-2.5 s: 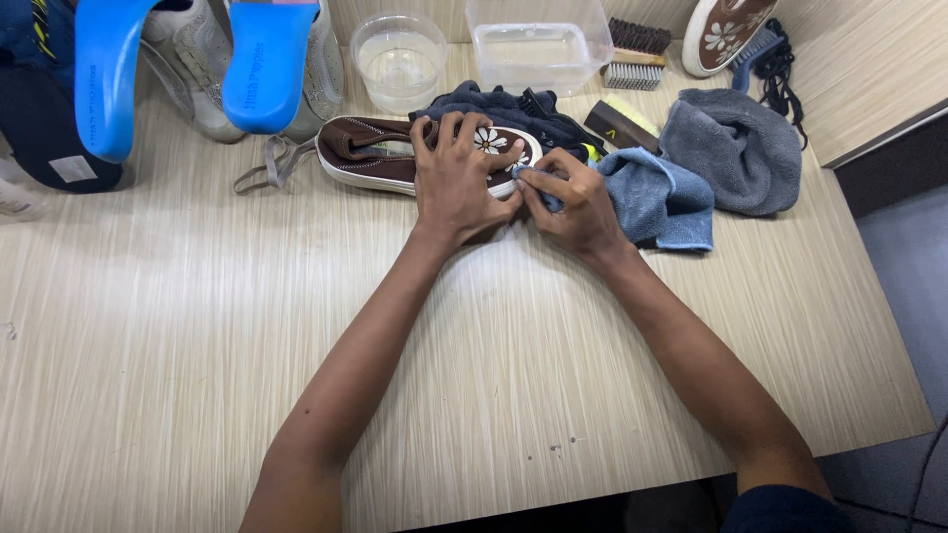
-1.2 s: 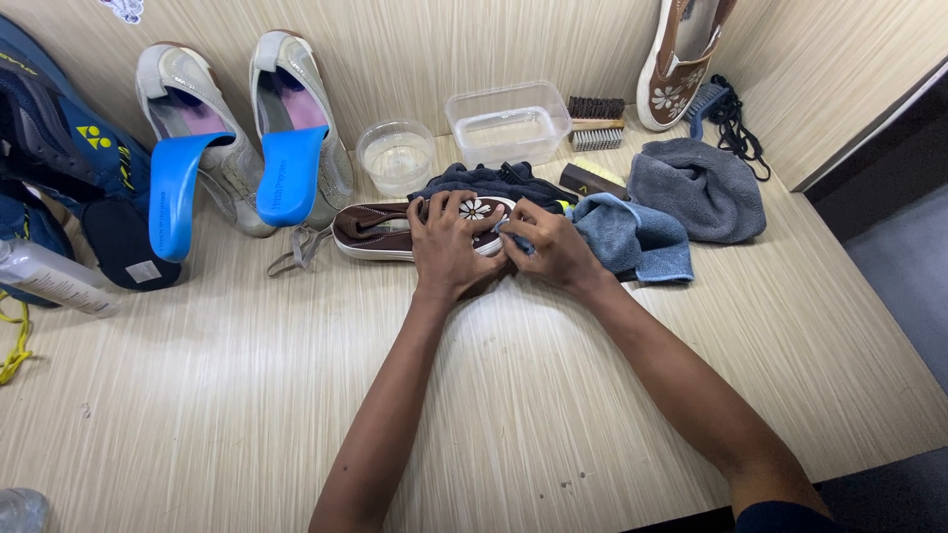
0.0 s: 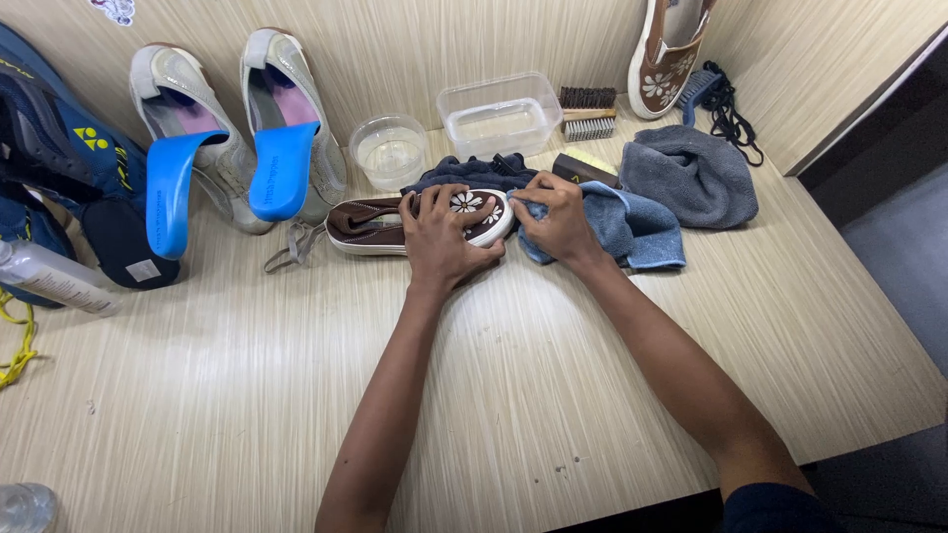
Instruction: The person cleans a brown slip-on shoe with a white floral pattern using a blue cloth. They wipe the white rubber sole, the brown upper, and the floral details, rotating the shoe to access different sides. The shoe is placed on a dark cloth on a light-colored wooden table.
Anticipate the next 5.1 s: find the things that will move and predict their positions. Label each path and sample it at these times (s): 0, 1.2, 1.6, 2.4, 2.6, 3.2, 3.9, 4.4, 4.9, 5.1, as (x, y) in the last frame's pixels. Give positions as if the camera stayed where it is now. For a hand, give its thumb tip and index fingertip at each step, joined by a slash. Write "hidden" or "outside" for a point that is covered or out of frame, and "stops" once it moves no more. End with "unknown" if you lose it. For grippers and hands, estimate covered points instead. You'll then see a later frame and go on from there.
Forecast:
left hand: (504, 244)/(494, 209) (505, 241)/(494, 209) (504, 239)/(494, 206) (502, 226)/(494, 205) (501, 224)/(492, 205) (504, 227)/(494, 206) (506, 227)/(493, 207) (504, 231)/(493, 208) (502, 219)/(494, 208) (504, 226)/(492, 206)
right hand: (512, 196)/(508, 195) (496, 223)/(493, 221) (506, 199)/(503, 197) (502, 204)/(498, 203) (502, 207)/(502, 208) (505, 200)/(503, 200) (496, 217)/(497, 218) (498, 222)/(493, 225) (496, 220)/(494, 224) (498, 203)/(500, 207)

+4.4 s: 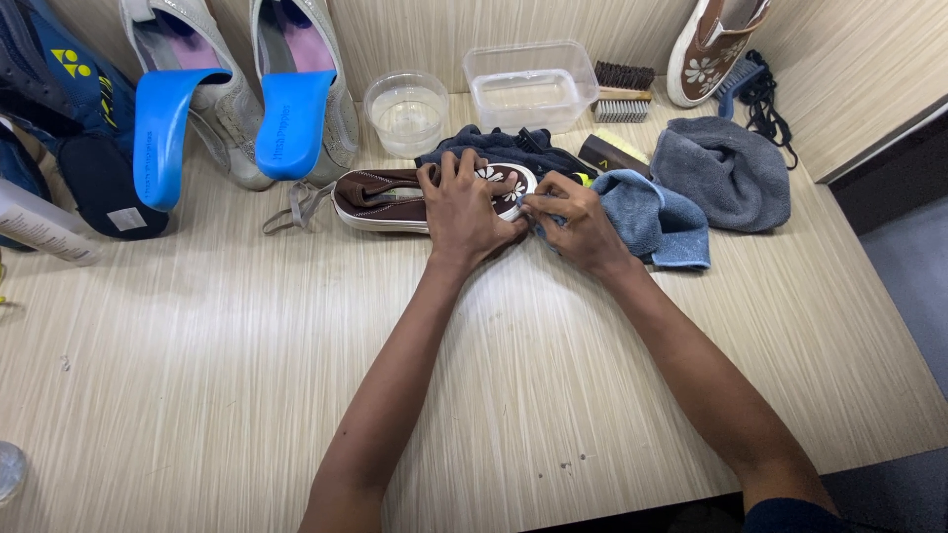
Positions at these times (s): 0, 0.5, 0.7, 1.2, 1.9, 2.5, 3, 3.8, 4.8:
light blue cloth: (649, 219) (650, 223) (652, 222) (630, 189) (610, 198) (640, 214) stops
right hand: (522, 202)/(516, 204) (519, 199)/(517, 204) (525, 181)/(525, 186) (520, 76)/(524, 69) (517, 134)/(515, 130) (523, 197)/(522, 194) (520, 193)/(522, 191) (520, 211)/(518, 210) (522, 196)/(522, 197)

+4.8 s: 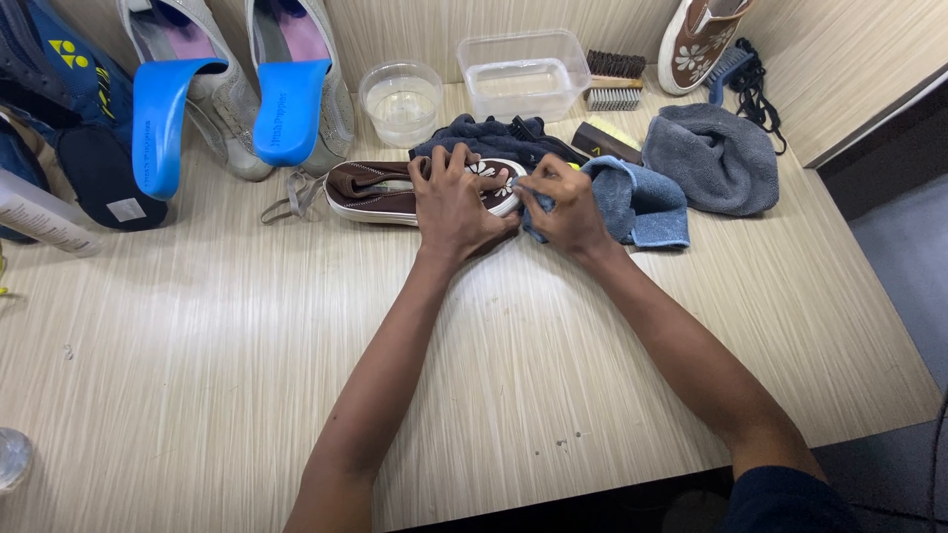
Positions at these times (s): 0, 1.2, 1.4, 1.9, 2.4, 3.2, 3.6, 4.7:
brown slip-on shoe with white flowers: (425, 191) (424, 190) (424, 190) (422, 186) (421, 185) (429, 204) (471, 219) (466, 219)
left hand: (517, 208)/(506, 181) (515, 206)/(506, 179) (517, 204)/(505, 181) (508, 220)/(499, 192) (497, 233)/(496, 197) (441, 181)/(405, 172) (454, 223)/(427, 224) (467, 169)/(455, 166)
right hand: (515, 183)/(514, 184) (518, 173)/(521, 174) (512, 193)/(512, 193) (527, 175)/(526, 177) (520, 185)/(520, 185) (546, 154)/(543, 158) (551, 152)/(548, 154) (511, 198)/(536, 143)

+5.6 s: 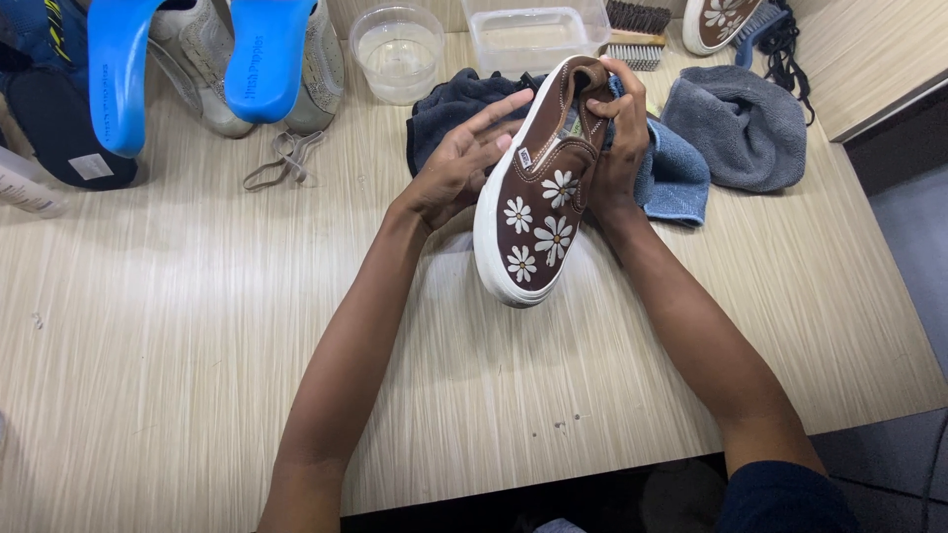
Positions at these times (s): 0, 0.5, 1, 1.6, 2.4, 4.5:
brown slip-on shoe with white flowers: (545, 181) (599, 181) (614, 182) (630, 180) (554, 157) (484, 129)
light blue cloth: (670, 175) (678, 174) (681, 175) (683, 165) (673, 173) (587, 96)
left hand: (513, 139)/(531, 94) (579, 218)/(586, 129) (598, 180)/(586, 134) (523, 111)/(554, 143) (512, 268)/(482, 138) (467, 191)/(419, 119)
right hand: (597, 102)/(593, 111) (589, 102)/(607, 90) (590, 115)/(600, 111) (575, 118)/(568, 118) (599, 92)/(607, 96) outside

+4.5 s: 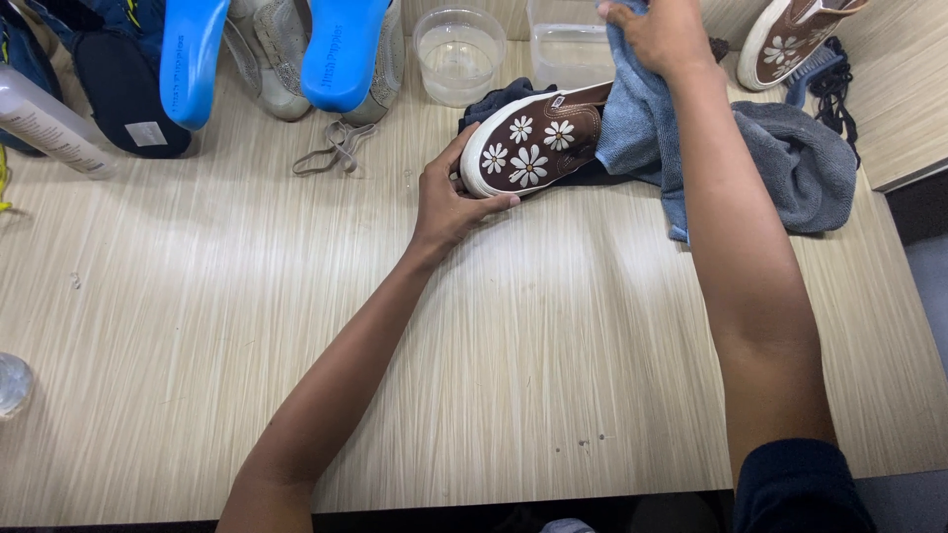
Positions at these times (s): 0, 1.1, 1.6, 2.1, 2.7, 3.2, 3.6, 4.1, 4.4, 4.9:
brown slip-on shoe with white flowers: (545, 141) (547, 130) (554, 132) (571, 127) (584, 129) (586, 131) (592, 131) (565, 158) stops
light blue cloth: (640, 118) (650, 115) (671, 197) (665, 202) (670, 199) (681, 204) (687, 204) (709, 206) (705, 208) (687, 209)
left hand: (521, 200)/(480, 123) (527, 180)/(478, 107) (520, 186)/(491, 113) (521, 184)/(495, 109) (526, 192)/(504, 114) (536, 189)/(508, 114) (529, 206)/(502, 142) (517, 243)/(507, 189) (543, 261)/(545, 144) (540, 267)/(544, 156)
right hand: (600, 4)/outside outside (502, 156)/(501, 144) (496, 171)/(494, 164) (513, 172)/(500, 167) (545, 201)/(534, 190) (551, 193)/(547, 188) (573, 173)/(575, 178) (542, 209)/(542, 205) (526, 229)/(520, 225)

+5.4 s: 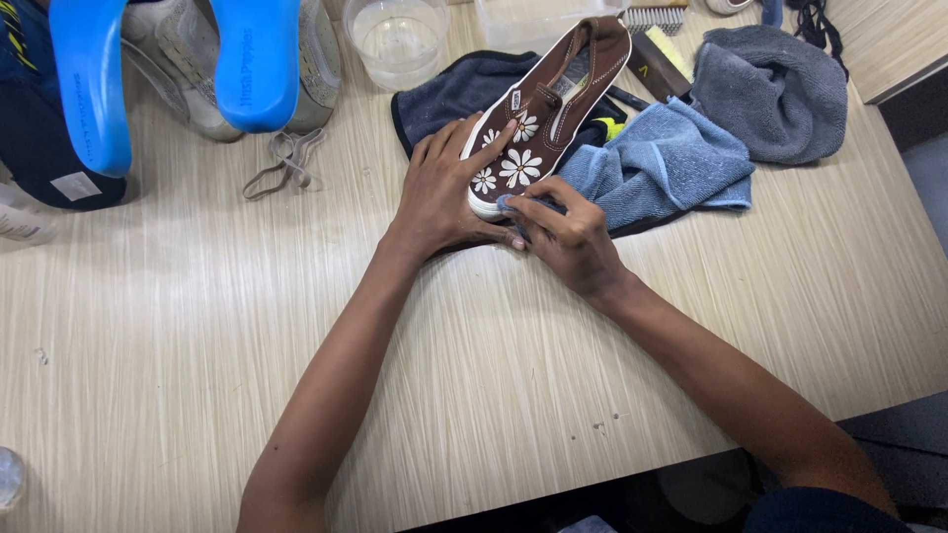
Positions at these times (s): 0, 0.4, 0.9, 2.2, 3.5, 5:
light blue cloth: (664, 166) (668, 165) (682, 158) (669, 167) (682, 169) (677, 164)
left hand: (524, 254)/(516, 126) (523, 257)/(516, 127) (524, 241)/(512, 127) (504, 234)/(486, 111) (505, 213)/(491, 117) (519, 222)/(483, 115)
right hand: (513, 209)/(508, 206) (523, 208)/(514, 208) (542, 190)/(538, 191) (480, 212)/(476, 210) (502, 199)/(483, 203) (514, 204)/(500, 204)

